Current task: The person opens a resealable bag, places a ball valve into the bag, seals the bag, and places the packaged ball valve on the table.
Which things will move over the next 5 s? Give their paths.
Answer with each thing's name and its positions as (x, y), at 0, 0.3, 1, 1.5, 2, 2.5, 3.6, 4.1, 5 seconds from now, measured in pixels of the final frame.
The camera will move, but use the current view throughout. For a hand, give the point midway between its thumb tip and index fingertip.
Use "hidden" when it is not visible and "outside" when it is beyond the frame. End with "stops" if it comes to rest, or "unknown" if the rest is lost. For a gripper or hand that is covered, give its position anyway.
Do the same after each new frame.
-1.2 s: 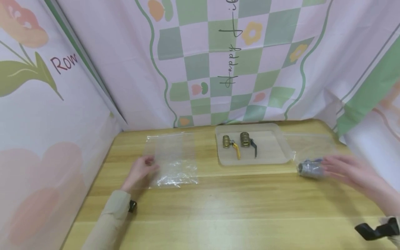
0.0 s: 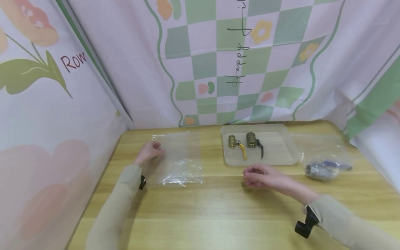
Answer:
clear resealable bag: (179, 158) (179, 158) (179, 158) (179, 158) (182, 158) (181, 158) (179, 160) (183, 160) (209, 171)
left hand: (170, 148) (170, 145) (171, 140) (171, 139) (175, 139) (174, 141) (174, 130) (178, 130) (198, 140)
right hand: (253, 174) (240, 174) (218, 173) (215, 171) (215, 171) (214, 171) (212, 171) (213, 173) (239, 188)

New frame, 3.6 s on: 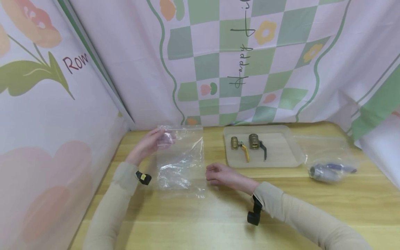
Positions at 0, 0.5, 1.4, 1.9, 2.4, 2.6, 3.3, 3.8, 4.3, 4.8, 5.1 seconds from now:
clear resealable bag: (181, 162) (185, 162) (212, 173) (227, 186) (229, 201) (231, 202) (236, 205) stops
left hand: (176, 131) (180, 131) (201, 142) (212, 155) (219, 165) (220, 166) (226, 171) (226, 171) (226, 171) (228, 172) (230, 175)
right hand: (215, 173) (215, 175) (242, 190) (256, 198) (262, 186) (265, 174) (269, 168) (269, 170) (270, 171) (268, 172) (267, 172)

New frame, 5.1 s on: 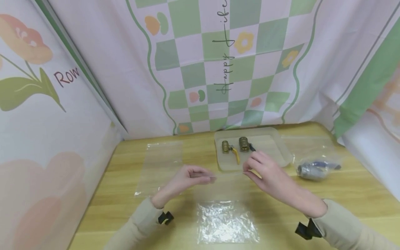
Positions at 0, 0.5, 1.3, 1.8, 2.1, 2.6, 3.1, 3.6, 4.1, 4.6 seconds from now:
right hand: (253, 172) (249, 177) (247, 178) (246, 176) (245, 176) (248, 176) (245, 178) (248, 177) stops

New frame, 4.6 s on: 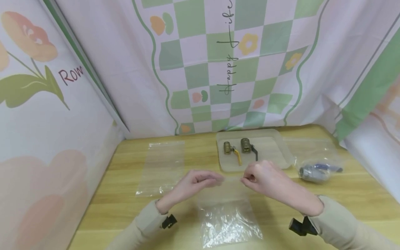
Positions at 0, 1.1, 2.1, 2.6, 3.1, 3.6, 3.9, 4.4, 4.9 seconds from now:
clear resealable bag: (228, 210) (225, 207) (221, 201) (221, 201) (225, 204) stops
left hand: (228, 180) (225, 180) (222, 178) (222, 177) (231, 181) (232, 185) (230, 187) (231, 191) (228, 184)
right hand: (251, 181) (251, 183) (251, 180) (249, 180) (247, 185) (245, 187) (245, 188) (247, 185) (247, 183)

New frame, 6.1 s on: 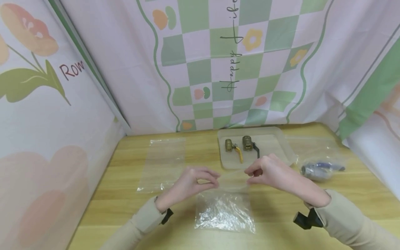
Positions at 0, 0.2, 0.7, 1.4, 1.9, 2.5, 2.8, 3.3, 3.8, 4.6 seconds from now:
clear resealable bag: (224, 201) (226, 200) (228, 200) (230, 199) (230, 199) (229, 200) (229, 199) (231, 197) stops
right hand: (252, 179) (252, 178) (255, 178) (253, 182) (255, 186) (251, 184) (252, 183) (252, 180) (254, 168) (265, 141)

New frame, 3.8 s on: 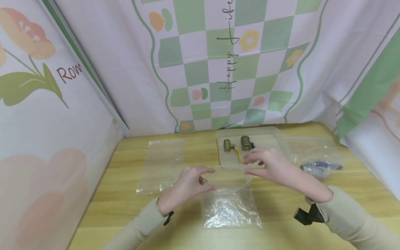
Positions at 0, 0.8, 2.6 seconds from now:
right hand: (252, 168) (263, 141) (260, 146)

